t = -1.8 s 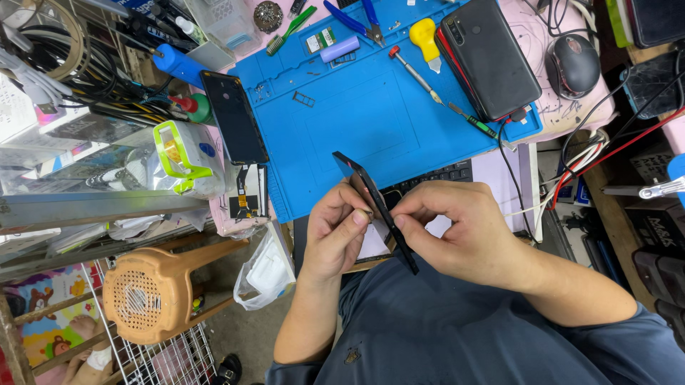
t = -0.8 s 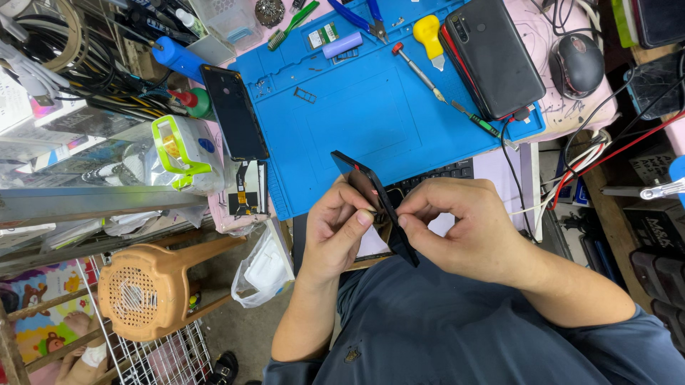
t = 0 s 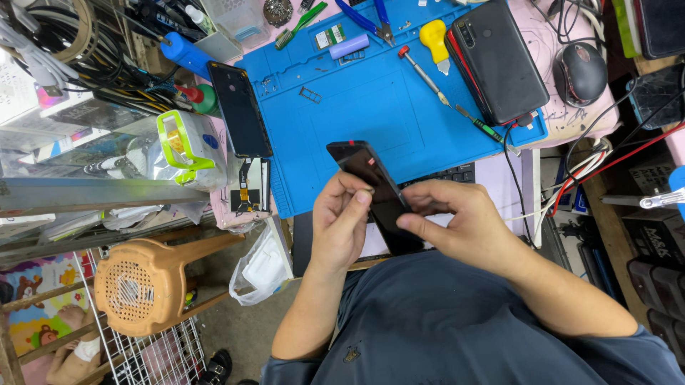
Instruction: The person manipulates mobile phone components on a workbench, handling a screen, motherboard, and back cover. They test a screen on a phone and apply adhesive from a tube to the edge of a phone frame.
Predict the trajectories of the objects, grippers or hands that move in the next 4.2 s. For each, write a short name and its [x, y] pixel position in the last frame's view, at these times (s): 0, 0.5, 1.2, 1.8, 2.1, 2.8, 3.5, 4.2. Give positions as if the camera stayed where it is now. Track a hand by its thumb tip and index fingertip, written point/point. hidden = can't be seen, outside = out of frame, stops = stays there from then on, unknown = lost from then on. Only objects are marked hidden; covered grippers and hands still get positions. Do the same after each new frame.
smartphone with red screen-film tab: [379, 196] [388, 150] [388, 153] [381, 160] stops
dark blue phone back cover: [239, 109] [239, 109] [238, 131] [338, 178] [354, 181] [352, 189] [363, 188] [372, 190]
left hand: [365, 194]/[366, 190] [251, 140]/[247, 138] [242, 159]/[240, 157] [332, 214]/[327, 206] [346, 219]/[343, 209] [339, 235]/[339, 219] [348, 231]/[348, 220] [352, 233]/[343, 215]
right hand: [405, 222]/[403, 196] [411, 156]/[415, 150] [411, 159]/[417, 152] [365, 212]/[361, 196] [361, 213]/[361, 202] [403, 189]/[386, 182] [397, 194]/[384, 187] [395, 200]/[382, 195]

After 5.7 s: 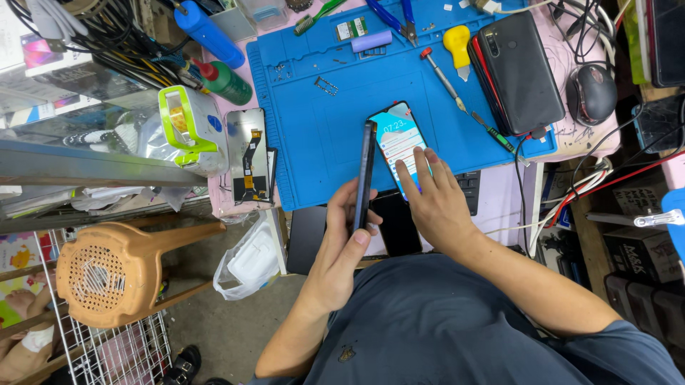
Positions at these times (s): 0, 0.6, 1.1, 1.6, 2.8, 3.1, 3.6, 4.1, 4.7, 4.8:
smartphone with red screen-film tab: [404, 150] [427, 135] [408, 143] [397, 156] [418, 174] [419, 190] [417, 217] [427, 190] [437, 223] [428, 217]
dark blue phone back cover: [364, 180] [374, 161] [381, 151] [387, 154] [413, 171] [413, 190] [408, 208] [421, 184] [420, 212] [411, 207]
left hand: [362, 232]/[358, 183] [395, 200]/[366, 150] [415, 194]/[374, 142] [417, 198]/[375, 145] [336, 162]/[346, 143] [344, 182]/[357, 153] [340, 213]/[355, 179] [365, 221]/[367, 173] [390, 214]/[377, 198] [397, 216]/[384, 197]
right hand: [416, 190]/[401, 156] [448, 159]/[442, 137] [425, 182]/[417, 151] [421, 207]/[406, 160] [450, 199]/[450, 173] [452, 211]/[448, 185] [466, 229]/[444, 197] [501, 168]/[467, 166] [478, 227]/[454, 182] [436, 253]/[430, 204]

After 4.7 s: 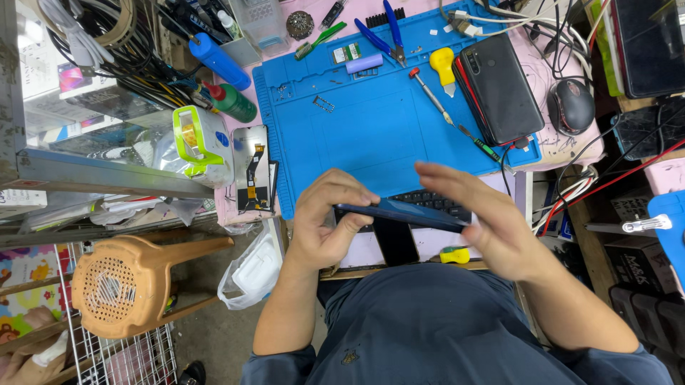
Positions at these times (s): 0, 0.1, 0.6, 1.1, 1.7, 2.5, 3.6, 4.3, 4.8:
smartphone with red screen-film tab: [402, 213] [395, 210] [398, 213] [398, 222] [398, 218] [398, 228] [404, 223] [398, 226] [404, 222]
dark blue phone back cover: [402, 213] [395, 209] [398, 211] [398, 221] [398, 216] [398, 226] [404, 222] [398, 226] [404, 222]
left hand: [375, 216]/[363, 201] [382, 217]/[370, 200] [396, 212]/[386, 201] [404, 222]/[396, 212] [382, 221]/[377, 213] [378, 231]/[371, 220] [370, 216]/[379, 214] [370, 223]/[370, 221] [354, 218]/[353, 216]
right hand: [453, 224]/[432, 185] [420, 252]/[412, 206] [417, 219]/[415, 203] [417, 227]/[407, 205] [417, 228]/[413, 204] [436, 241]/[416, 226] [426, 236]/[433, 207] [435, 239]/[425, 216] [442, 235]/[432, 208]

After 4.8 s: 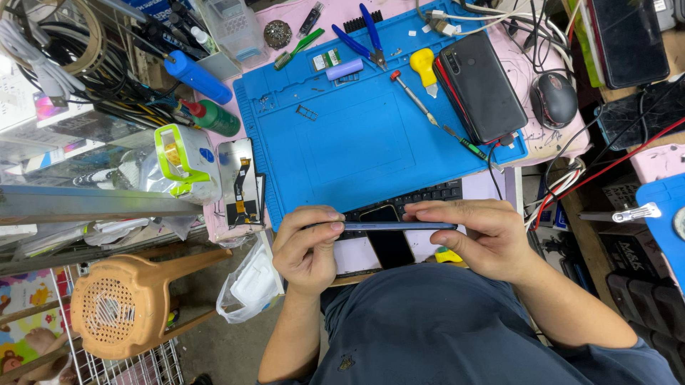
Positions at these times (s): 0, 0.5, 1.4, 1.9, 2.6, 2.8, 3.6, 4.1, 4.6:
smartphone with red screen-film tab: [390, 226] [408, 214] [395, 184] [408, 183] [412, 185] [411, 189] [420, 188] [392, 175] [371, 123]
dark blue phone back cover: [390, 226] [408, 212] [395, 180] [408, 181] [412, 184] [412, 188] [420, 185] hidden hidden
left hand: [339, 225]/[338, 223] [393, 218]/[389, 192] [374, 186]/[373, 171] [407, 183]/[404, 175] [405, 193]/[402, 168] [411, 196]/[408, 178] [395, 197]/[394, 181] [383, 158]/[384, 140] [302, 96]/[293, 91]
right hand: [429, 236]/[417, 209] [421, 219]/[416, 195] [421, 193]/[418, 170] [418, 190]/[415, 169] [429, 193]/[423, 174] [428, 195]/[424, 176] [441, 203]/[440, 165] [403, 165]/[398, 150] [392, 110]/[361, 123]

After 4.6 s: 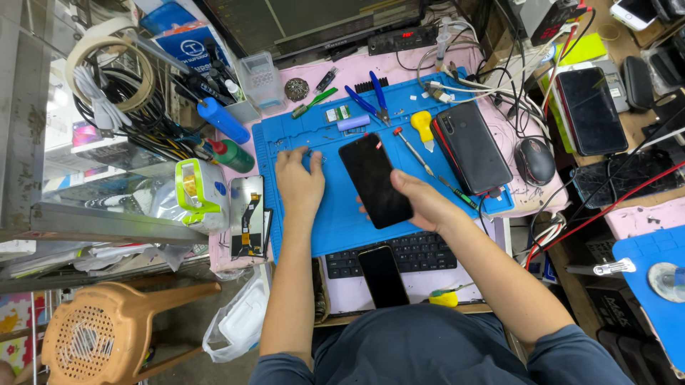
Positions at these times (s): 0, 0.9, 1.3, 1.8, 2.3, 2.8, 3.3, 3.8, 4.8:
smartphone with red screen-film tab: [376, 180] [383, 170] [384, 171] [379, 169] [377, 165] [384, 165] stops
small black SIM tray: [324, 161] [330, 161] [341, 154] [342, 153] [342, 147] [345, 144] [344, 146] hidden hidden
left hand: [315, 151]/[307, 146] [327, 156]/[323, 147] [339, 153]/[334, 148] [338, 149]/[330, 150] [338, 149]/[333, 153] [343, 153]/[336, 141] [336, 148]/[337, 145] [338, 148]/[339, 145] [353, 149]/[351, 129]
right hand: [395, 170]/[366, 179] [403, 151]/[370, 171] [404, 152]/[371, 167] [404, 152]/[366, 168] [406, 148]/[364, 161] [412, 145]/[370, 161] [410, 146]/[370, 162] [407, 146]/[366, 165] [408, 157]/[368, 165]

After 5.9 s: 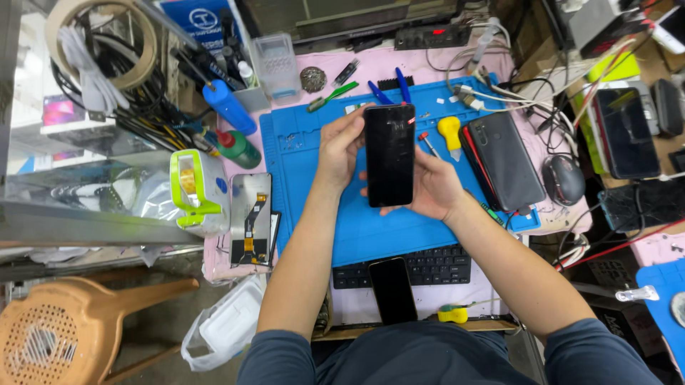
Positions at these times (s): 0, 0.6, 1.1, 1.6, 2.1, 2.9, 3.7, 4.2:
smartphone with red screen-film tab: [390, 155] [387, 158] [387, 160] [384, 162] [382, 161] [389, 159] [387, 142] [385, 139]
left hand: [357, 120]/[370, 105] [350, 98]/[401, 104] [365, 88]/[408, 108] [355, 89]/[413, 113] [352, 87]/[404, 111] [357, 92]/[418, 107] [342, 89]/[412, 85] [341, 86]/[408, 82]
right hand: [419, 141]/[372, 151] [418, 147]/[372, 164] [417, 150]/[372, 164] [415, 151]/[368, 165] [402, 190]/[366, 165] [395, 201]/[375, 167] [412, 165]/[398, 146] [381, 173]/[378, 143]

